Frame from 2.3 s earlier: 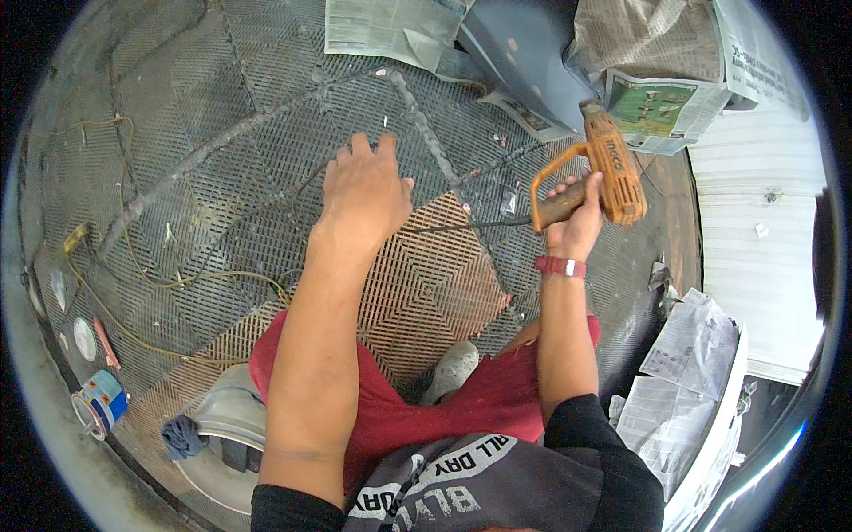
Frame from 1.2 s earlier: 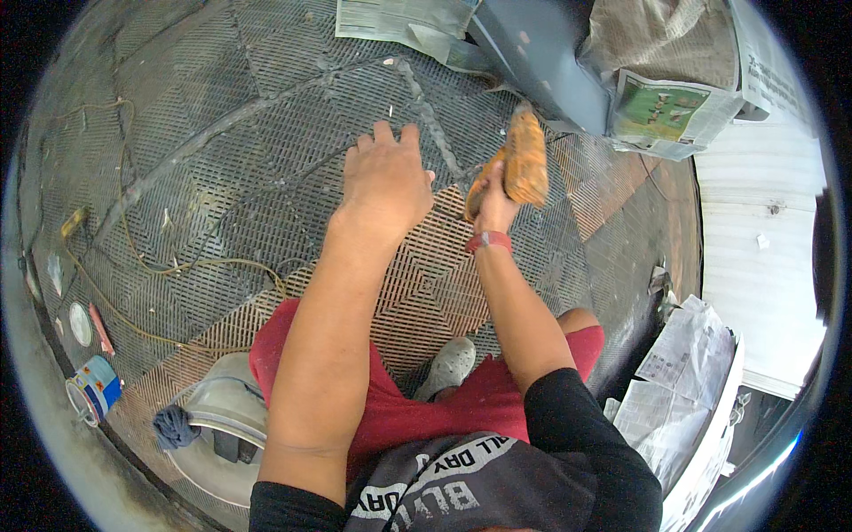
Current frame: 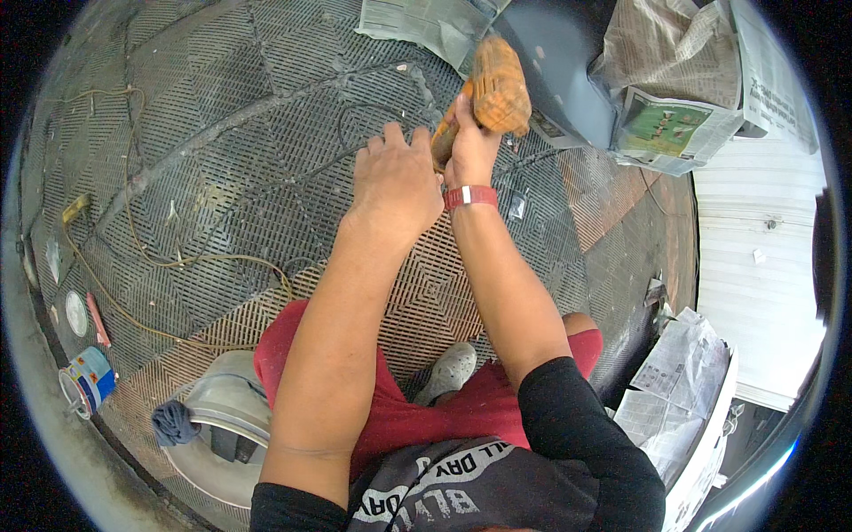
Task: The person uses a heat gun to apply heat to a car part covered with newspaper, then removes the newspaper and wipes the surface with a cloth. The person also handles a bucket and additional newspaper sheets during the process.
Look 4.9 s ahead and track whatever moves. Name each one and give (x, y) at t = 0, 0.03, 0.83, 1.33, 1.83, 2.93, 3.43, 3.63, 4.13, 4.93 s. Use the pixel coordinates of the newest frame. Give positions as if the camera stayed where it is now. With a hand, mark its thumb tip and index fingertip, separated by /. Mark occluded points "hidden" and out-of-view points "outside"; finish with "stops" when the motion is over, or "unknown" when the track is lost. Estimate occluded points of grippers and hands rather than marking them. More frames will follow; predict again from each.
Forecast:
orange heat gun: (495, 88) (496, 81) (549, 64) (628, 177) (623, 200) (497, 119) (527, 153) (519, 104) (614, 165) (583, 193)
left hand: (435, 175)/(415, 134) (433, 176)/(413, 135) (433, 172)/(418, 128) (432, 170)/(417, 126) (438, 172)/(422, 129) (453, 180)/(439, 137) (441, 174)/(426, 129) (436, 173)/(423, 129) stops
right hand: (463, 100)/(474, 100) (461, 91)/(470, 92) (515, 63)/(510, 68) (620, 183)/(602, 178) (624, 195)/(608, 194) (470, 128)/(479, 126) (478, 145)/(482, 144) (479, 107)/(484, 108) (602, 176)/(585, 166) (556, 193)/(554, 194)

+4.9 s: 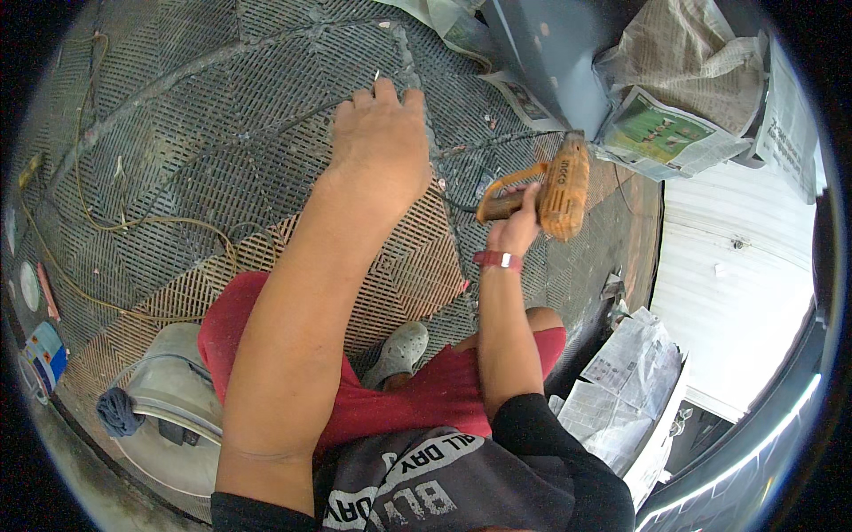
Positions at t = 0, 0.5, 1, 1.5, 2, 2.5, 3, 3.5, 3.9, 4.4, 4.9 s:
orange heat gun: (563, 189) (492, 50) (510, 174) (470, 82) (574, 199) (611, 195) (598, 164) (572, 189) (590, 115) (605, 193) (579, 228)
left hand: (412, 141)/(406, 93) (409, 143)/(404, 92) (407, 141)/(400, 90) (416, 145)/(411, 95) (418, 149)/(417, 101) (396, 155)/(396, 104) (378, 170)/(367, 129) (377, 314)/(363, 282) (290, 390)/(251, 337) (513, 174)/(533, 144) (524, 99)/(550, 101)
right hand: (534, 184)/(531, 185) (450, 59)/(470, 55) (470, 160)/(481, 159) (443, 98)/(469, 90) (559, 192)/(553, 197) (598, 203)/(588, 202) (593, 181)/(574, 170) (552, 186)/(546, 186) (578, 134)/(570, 131) (601, 195)/(589, 198) (583, 235)/(566, 232)

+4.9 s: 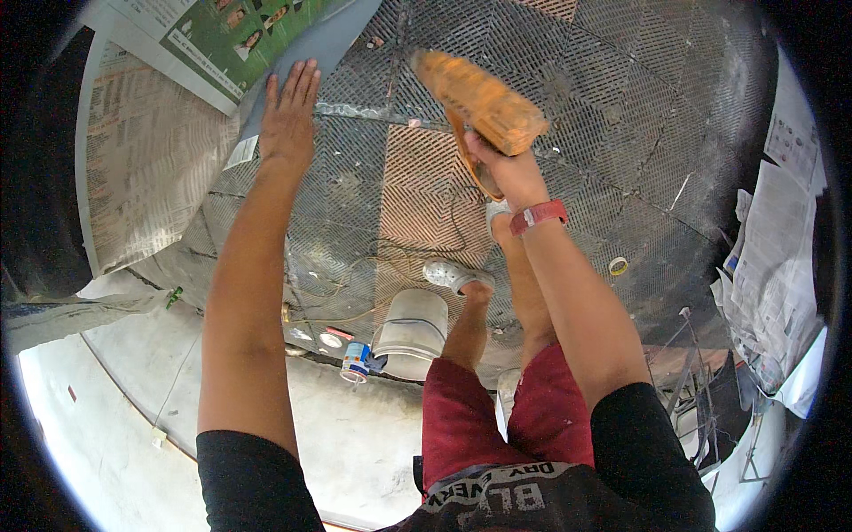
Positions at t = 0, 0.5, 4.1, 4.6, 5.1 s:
orange heat gun: (477, 104) (416, 120) (34, 283) (37, 259) (38, 259)
yellow extension socket with cord: (286, 313) hidden hidden hidden (84, 317)
left hand: (310, 122)/(316, 70) (310, 194)/(298, 154) unknown
right hand: (465, 133)/(471, 121) (400, 155)/(412, 137) (36, 286)/(37, 282) (40, 265)/(41, 260) (41, 263)/(42, 260)

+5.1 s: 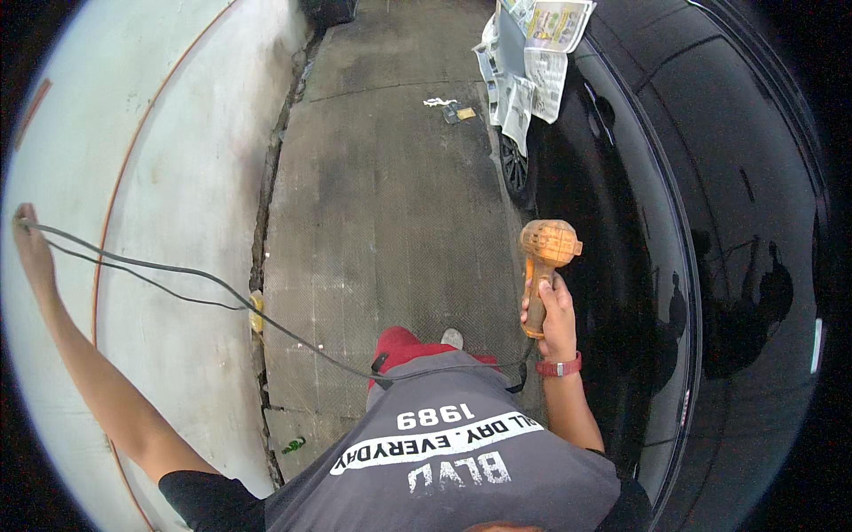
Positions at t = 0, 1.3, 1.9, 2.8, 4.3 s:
orange heat gun: (547, 253) (494, 74) (500, 82) (498, 94) (491, 54)
yellow extension socket with cord: (256, 310) (347, 227) stops
left hand: (45, 203)/(40, 194) (339, 150)/(341, 140) (367, 116)/(365, 118) (383, 52)/(383, 56) (400, 50)/(400, 54)
right hand: (547, 281)/(540, 276) (481, 83)/(504, 79) (483, 86)/(508, 86) (479, 89)/(491, 99) (475, 49)/(489, 60)

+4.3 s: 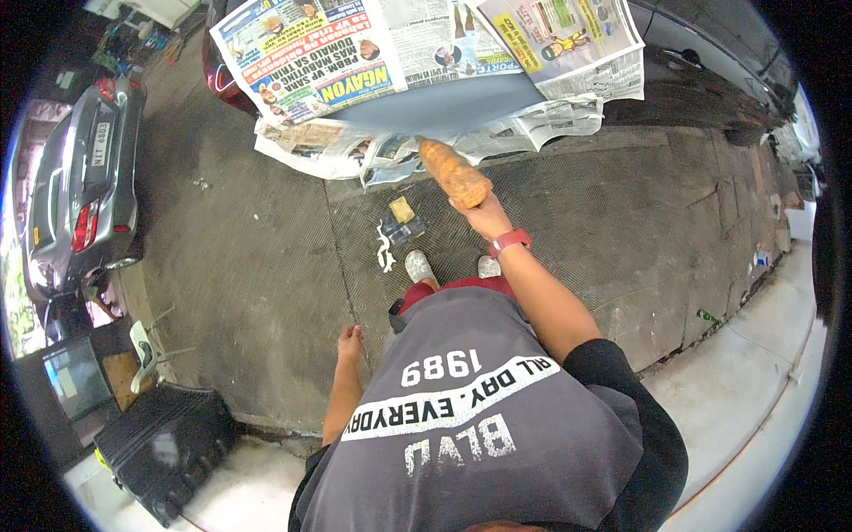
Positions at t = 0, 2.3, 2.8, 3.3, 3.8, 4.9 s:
orange heat gun: (454, 173) (463, 165) (499, 161) (485, 169) (435, 177) (479, 151)
left hand: (359, 325)/(358, 324) (344, 301)/(342, 301) (340, 289)/(339, 289) (339, 301)/(337, 301) (337, 309)/(337, 310) (336, 301)/(335, 300)
right hand: (452, 199)/(461, 178) (444, 189)/(455, 175) (475, 181)/(488, 170) (466, 180)/(469, 179) (420, 195)/(425, 187) (460, 175)/(467, 161)

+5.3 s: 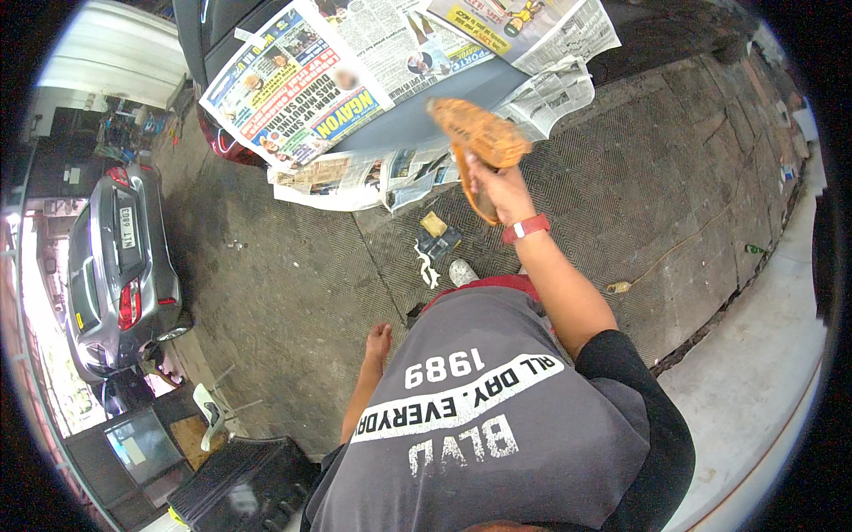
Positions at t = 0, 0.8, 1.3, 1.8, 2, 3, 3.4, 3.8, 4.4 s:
orange heat gun: (478, 134) (496, 167) (548, 130) (481, 175) (518, 148) (506, 144) (420, 178) (477, 143) (450, 168)
right hand: (470, 156)/(471, 152) (496, 189)/(504, 173) (527, 151)/(540, 141) (479, 201)/(488, 180) (500, 173)/(513, 155) (482, 170)/(486, 166) (417, 207)/(418, 196) (463, 168)/(465, 167) (443, 200)/(449, 179)

